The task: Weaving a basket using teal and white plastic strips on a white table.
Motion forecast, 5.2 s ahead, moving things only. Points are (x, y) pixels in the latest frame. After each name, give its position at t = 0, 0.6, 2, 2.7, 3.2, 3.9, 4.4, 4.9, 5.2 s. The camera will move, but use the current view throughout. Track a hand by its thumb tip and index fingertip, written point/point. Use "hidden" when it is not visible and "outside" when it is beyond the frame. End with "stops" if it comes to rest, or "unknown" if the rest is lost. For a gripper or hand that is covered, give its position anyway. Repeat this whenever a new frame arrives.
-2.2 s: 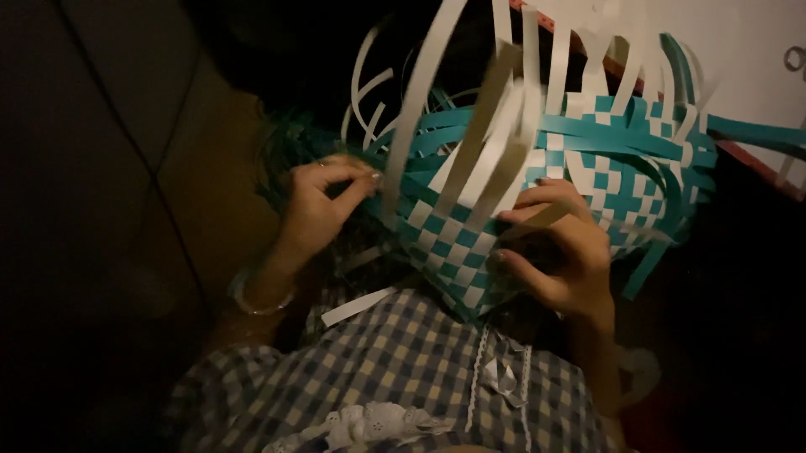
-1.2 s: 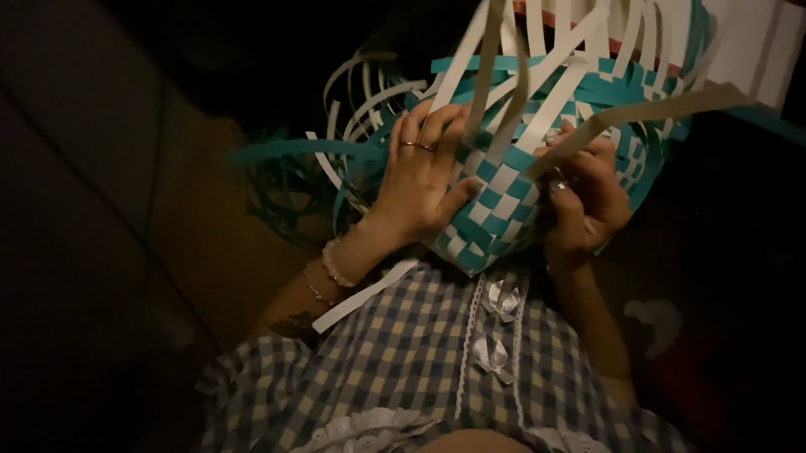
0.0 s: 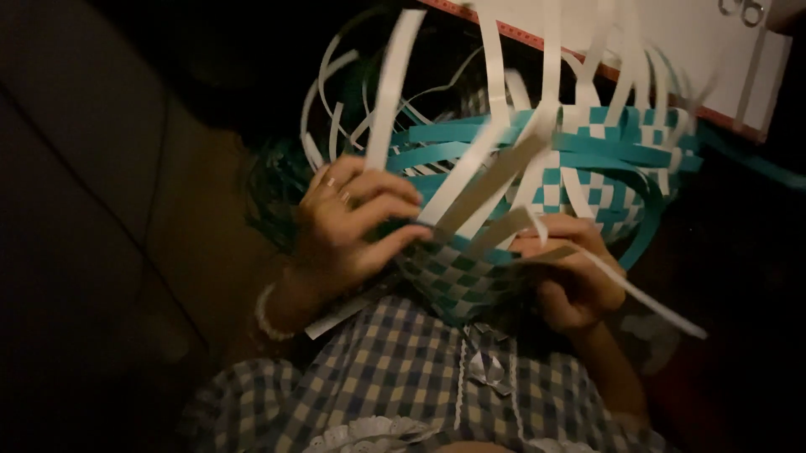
teal and white woven basket: (529, 201) (496, 200) (477, 202) (485, 210) (492, 217) (497, 212) (498, 213) (500, 213) (505, 209)
left hand: (427, 229)/(415, 218) (397, 237)/(400, 234) (392, 195)/(388, 173) (389, 207)/(403, 193) (380, 210)/(376, 211) (402, 202)/(351, 221) (383, 210)/(317, 208) (381, 180)/(335, 143) (393, 195)/(381, 145)
right hand: (534, 268)/(527, 258) (495, 250)/(519, 200) (516, 228)/(550, 203) (507, 227)/(542, 212) (504, 233)/(539, 213) (488, 234)/(531, 211) (492, 230)/(538, 210) (499, 226)/(543, 212) (501, 227)/(543, 217)

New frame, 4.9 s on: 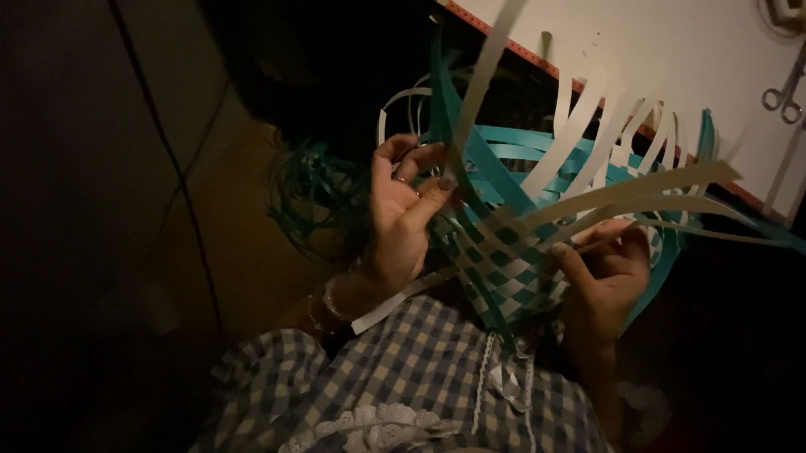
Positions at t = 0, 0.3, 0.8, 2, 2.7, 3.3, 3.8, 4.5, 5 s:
teal and white woven basket: (554, 226) (555, 226) (554, 227) (547, 222) (566, 214) (597, 214) (594, 210) (590, 195) (589, 192)
left hand: (450, 178)/(415, 139) (449, 198)/(449, 150) (458, 206)/(459, 142) (404, 170)/(395, 156) (481, 196)/(455, 185) (497, 253)/(498, 219) (503, 256)/(462, 245) (484, 231)/(452, 229) (484, 225)/(478, 198)
right hand: (547, 241)/(591, 235) (548, 243)/(590, 239) (541, 242)/(586, 236) (557, 240)/(592, 242) (565, 250)/(572, 237) (538, 250)/(550, 235) (587, 236)/(579, 207) (581, 178)/(578, 157) (632, 181)/(619, 169)

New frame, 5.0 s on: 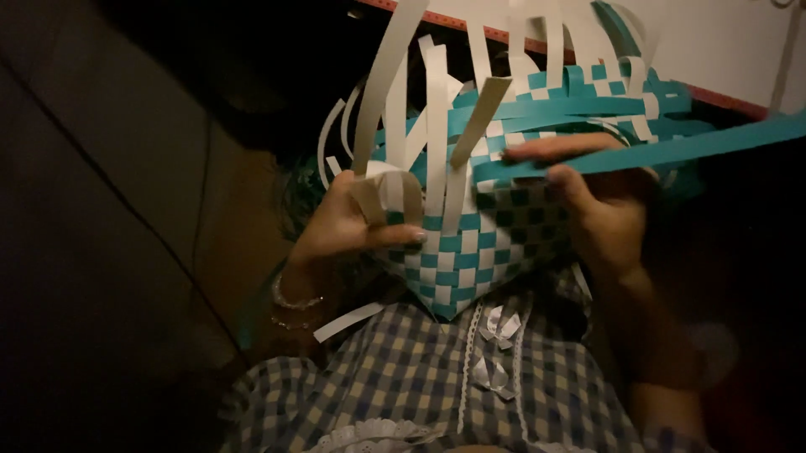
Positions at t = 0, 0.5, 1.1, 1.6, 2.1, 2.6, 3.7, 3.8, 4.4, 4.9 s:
teal and white woven basket: (516, 182) (512, 188) (514, 185) (503, 197) (495, 186) (484, 195) (489, 197) (489, 197) (476, 201) (477, 201)
left hand: (421, 237)/(414, 207) (419, 256)/(417, 220) (414, 253)/(412, 219) (414, 240)/(378, 234) (427, 223)/(403, 196) (419, 217)/(401, 193) (413, 199)/(386, 204) (414, 203)/(384, 210) (406, 212)/(385, 200) (396, 205)/(381, 204)
right hand: (550, 167)/(538, 154) (472, 211)/(465, 200) (458, 213)/(426, 198) (462, 209)/(450, 191) (466, 205)/(455, 190) (456, 174)/(451, 166) (445, 212)/(428, 193) (435, 212)/(427, 199) (421, 202)/(428, 207) (434, 185)/(432, 194)

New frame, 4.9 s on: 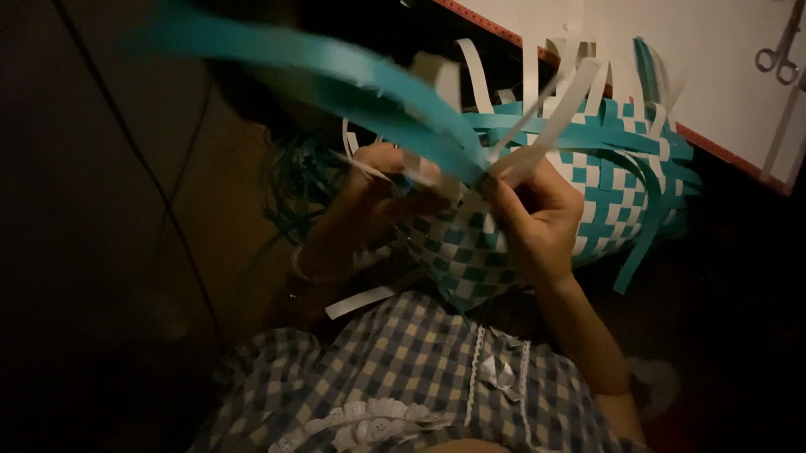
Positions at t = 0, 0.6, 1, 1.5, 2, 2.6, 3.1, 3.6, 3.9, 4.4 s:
left hand: (451, 193)/(434, 190) (463, 189)/(450, 186) (468, 178)/(439, 172) (447, 183)/(425, 190) (429, 200)/(418, 201) (423, 198)/(452, 219) (414, 144)/(360, 71) (405, 163)/(436, 137) (399, 163)/(428, 152) (415, 150)/(411, 137)
right hand: (493, 180)/(487, 188) (491, 180)/(491, 179) (488, 182)/(485, 181) (496, 185)/(495, 189) (494, 176)/(495, 191) (504, 170)/(503, 182) (491, 177)/(501, 195) (486, 192)/(487, 197) (478, 181)/(489, 193) (461, 143)/(463, 79)

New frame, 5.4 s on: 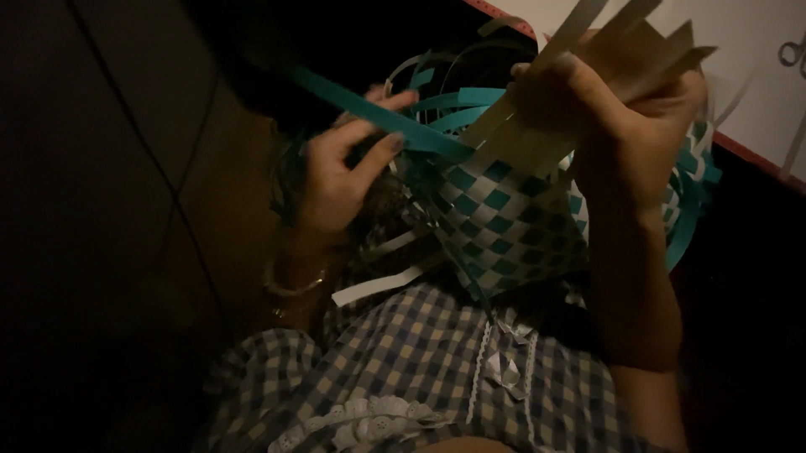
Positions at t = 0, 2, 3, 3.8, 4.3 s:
teal and white woven basket: (548, 195) (572, 195) (588, 251) (581, 239) (588, 286)
left hand: (394, 137)/(406, 117) (587, 193)/(567, 135) (567, 261)/(539, 235) (582, 281)/(548, 232) (605, 338)/(568, 326)
right hand: (562, 65)/(568, 53) (634, 200)/(778, 150) (781, 302)/outside outside (733, 235)/(725, 221)

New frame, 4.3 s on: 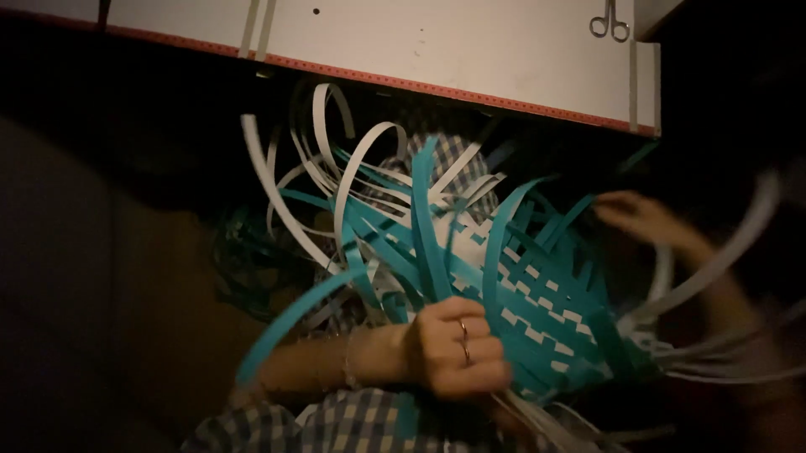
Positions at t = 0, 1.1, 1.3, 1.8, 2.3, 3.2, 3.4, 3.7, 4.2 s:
teal and white woven basket: (504, 302) (490, 245) (492, 238) (469, 209) (483, 166) (472, 175) (475, 168) (472, 171) (475, 197)
left hand: (511, 386)/(486, 371) (491, 376)/(469, 364) (505, 360)/(476, 342) (424, 244)/(425, 245) (432, 193)/(393, 198) (447, 230)/(411, 226) (437, 224)/(420, 207) (426, 229)/(415, 222) (446, 258)/(433, 261)
right hand: (603, 213)/(595, 200) (491, 175)/(489, 167) (504, 169)/(502, 164) (593, 190)/(574, 168) (661, 347)/(673, 326) (454, 222)/(455, 220) (457, 218)/(456, 209) (478, 199)/(508, 155) (490, 306)/(486, 269)

